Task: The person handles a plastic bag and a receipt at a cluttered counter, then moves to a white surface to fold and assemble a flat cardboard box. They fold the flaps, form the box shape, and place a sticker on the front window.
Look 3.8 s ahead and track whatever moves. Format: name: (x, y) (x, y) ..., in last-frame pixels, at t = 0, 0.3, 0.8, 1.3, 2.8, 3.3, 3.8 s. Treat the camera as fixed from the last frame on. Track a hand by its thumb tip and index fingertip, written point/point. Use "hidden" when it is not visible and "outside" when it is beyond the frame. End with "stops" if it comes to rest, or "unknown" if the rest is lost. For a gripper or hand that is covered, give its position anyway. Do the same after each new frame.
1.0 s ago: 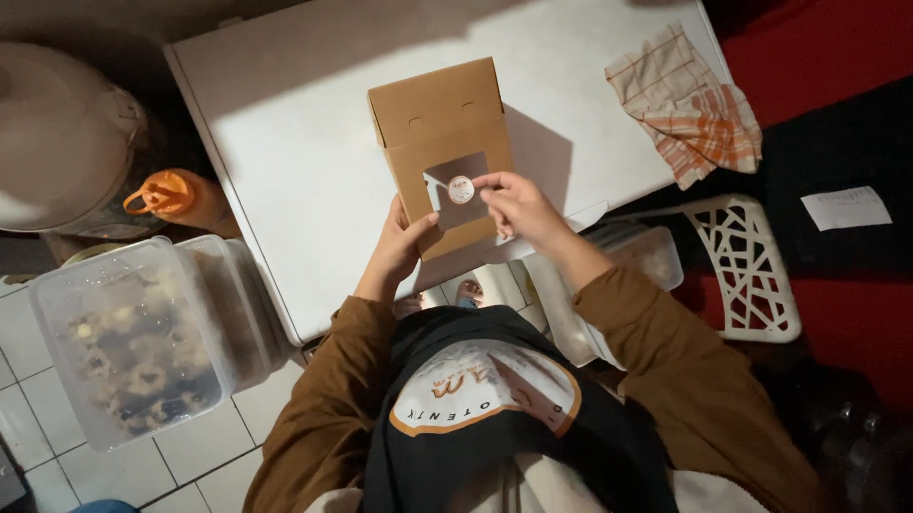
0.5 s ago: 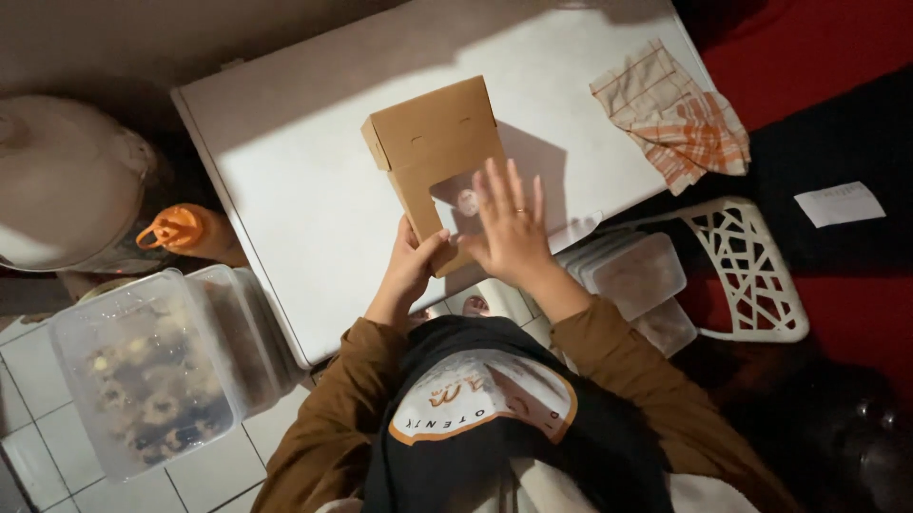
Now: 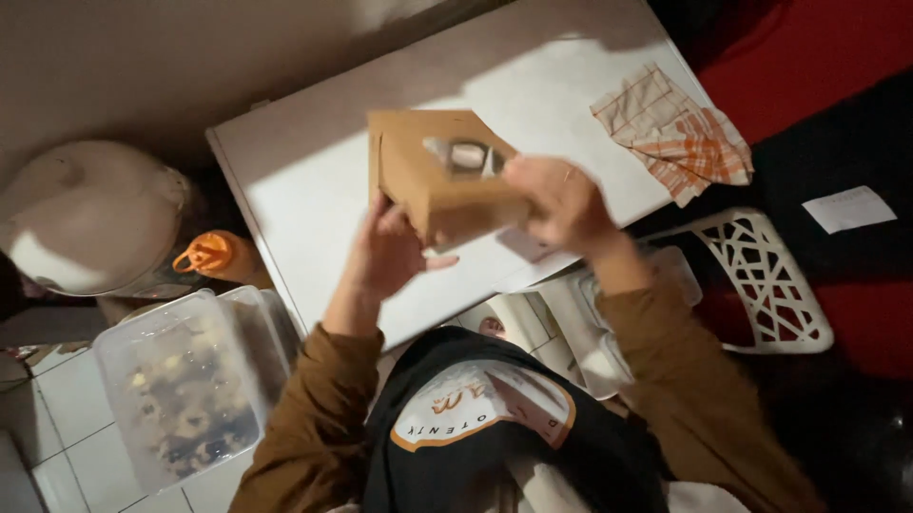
brown cardboard box with window: (442, 174) (465, 234) (483, 258) (472, 230) hidden hidden hidden
small round sticker: (466, 154) (467, 182) (469, 185) (470, 188) hidden hidden hidden
left hand: (384, 195)/(428, 199) (405, 219)/(372, 167) (451, 243)/(449, 218) (444, 216)/(433, 203) outside outside outside
right hand: (522, 205)/(506, 171) (492, 164)/(484, 131) (539, 286)/(508, 241) (533, 203)/(541, 181) outside outside outside

